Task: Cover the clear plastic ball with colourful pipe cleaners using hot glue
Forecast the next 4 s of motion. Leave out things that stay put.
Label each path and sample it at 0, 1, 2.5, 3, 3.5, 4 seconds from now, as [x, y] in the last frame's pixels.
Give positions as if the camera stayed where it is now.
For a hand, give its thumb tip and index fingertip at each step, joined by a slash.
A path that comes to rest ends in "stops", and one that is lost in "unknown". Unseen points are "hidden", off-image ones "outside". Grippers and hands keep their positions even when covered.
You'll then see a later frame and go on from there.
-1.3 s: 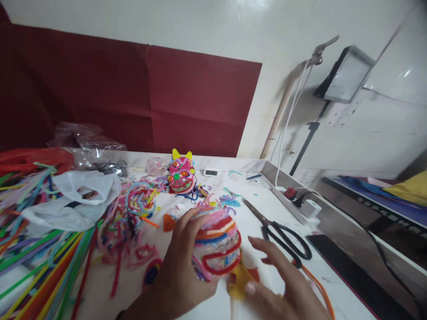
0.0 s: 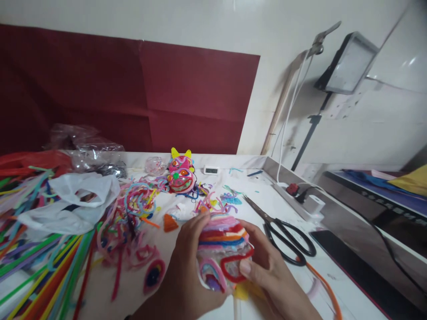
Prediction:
clear plastic ball decorated with pipe cleaners: [223, 252] [222, 255] [222, 255] [217, 249] [216, 251] [194, 222]
left hand: [223, 272]/[208, 218] [227, 287]/[209, 218] [225, 280]/[212, 224] [212, 263]/[198, 217] [201, 225]/[203, 213] [178, 216]/[194, 207]
right hand: [242, 259]/[233, 224] [241, 260]/[230, 226] [238, 256]/[222, 228] [235, 303]/[228, 219] [217, 291]/[230, 219] [215, 245]/[219, 202]

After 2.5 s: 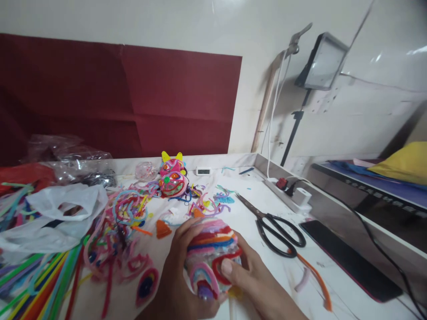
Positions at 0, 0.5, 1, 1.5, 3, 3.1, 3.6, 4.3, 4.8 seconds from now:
clear plastic ball decorated with pipe cleaners: [212, 259] [207, 253] [207, 254] [185, 227] [194, 239] [195, 236] [202, 235] [205, 239] [205, 239]
left hand: [218, 283]/[200, 228] [203, 268]/[189, 222] [191, 230]/[194, 217] [168, 222]/[185, 211] unknown
right hand: [224, 258]/[212, 231] [222, 307]/[217, 221] [208, 296]/[220, 221] [204, 249]/[208, 204] [200, 246]/[202, 213] [202, 249]/[207, 208] [200, 259]/[228, 205] [202, 262]/[235, 216] [203, 260]/[234, 208]

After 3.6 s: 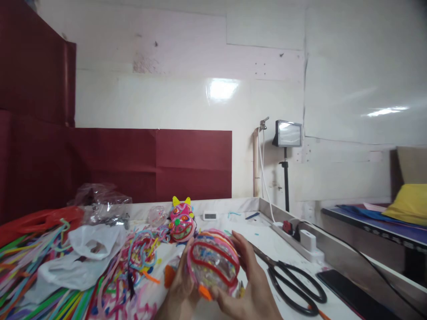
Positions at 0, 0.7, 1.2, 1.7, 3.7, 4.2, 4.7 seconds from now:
clear plastic ball decorated with pipe cleaners: [213, 263] [216, 264] [216, 266] [214, 264] [219, 283] [210, 276] [199, 271]
left hand: [185, 274]/[192, 244] [188, 283]/[195, 244] [193, 295]/[200, 251] [204, 287]/[207, 251] [209, 281]/[205, 254] [204, 279]/[191, 254] [183, 265]/[188, 254]
right hand: [213, 284]/[233, 234] [214, 288]/[238, 241] [215, 286]/[239, 239] [213, 276]/[235, 241] [215, 295]/[220, 264] [205, 293]/[222, 253] [226, 305]/[231, 255]

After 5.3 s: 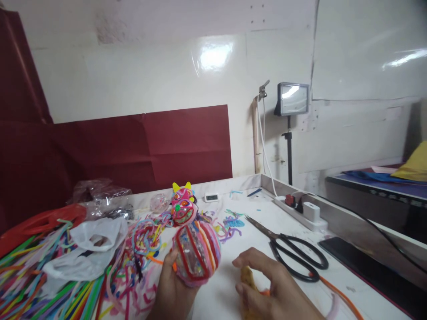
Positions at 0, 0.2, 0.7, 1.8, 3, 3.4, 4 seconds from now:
clear plastic ball decorated with pipe cleaners: [196, 253] [190, 248] [180, 242] [176, 241] hidden hidden [220, 274]
left hand: [181, 246]/[187, 238] [176, 246]/[177, 237] [166, 242]/[167, 224] [168, 242]/[168, 226] unknown
right hand: [240, 286]/[235, 270] [246, 265]/[245, 274] [261, 240]/[257, 245] [234, 237]/[232, 241] [226, 260]/[230, 272] [237, 269]/[234, 279] [222, 268]/[224, 284]

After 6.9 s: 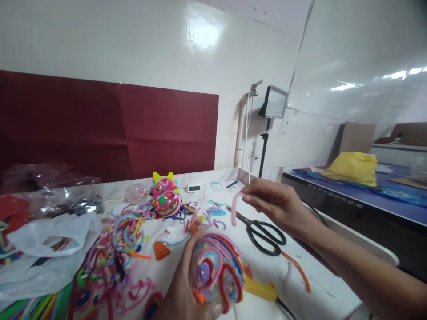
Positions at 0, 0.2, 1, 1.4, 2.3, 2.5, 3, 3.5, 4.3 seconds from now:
clear plastic ball decorated with pipe cleaners: [217, 272] [215, 267] [207, 259] [207, 257] [206, 252] [208, 251] [217, 259] [217, 263] [215, 262]
short light pink pipe cleaner: [235, 204] [230, 209] [250, 226] [262, 235] [221, 246] [225, 246] [237, 252] [237, 256] [232, 249]
left hand: [213, 303]/[197, 230] [218, 289]/[193, 231] [201, 280]/[181, 225] unknown
right hand: [241, 197]/[240, 200] [246, 211]/[245, 218] [258, 231]/[252, 240] [238, 252]/[234, 244] [207, 284]/[214, 234] [213, 281]/[216, 233] [231, 294]/[227, 228] [234, 306]/[227, 232] [234, 307]/[225, 226]

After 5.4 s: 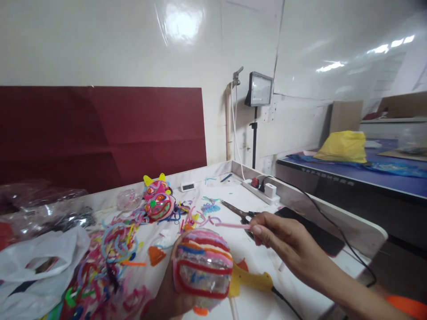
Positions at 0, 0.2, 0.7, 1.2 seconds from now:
short light pink pipe cleaner: [234, 226] [234, 228] [230, 236] [223, 266]
left hand: [178, 259]/[199, 240] [184, 252]/[194, 234] [218, 301]/[193, 238] [219, 288]/[195, 238]
right hand: [251, 224]/[253, 241] [249, 230]/[253, 243] [246, 236]/[247, 248] [240, 266]/[238, 273]

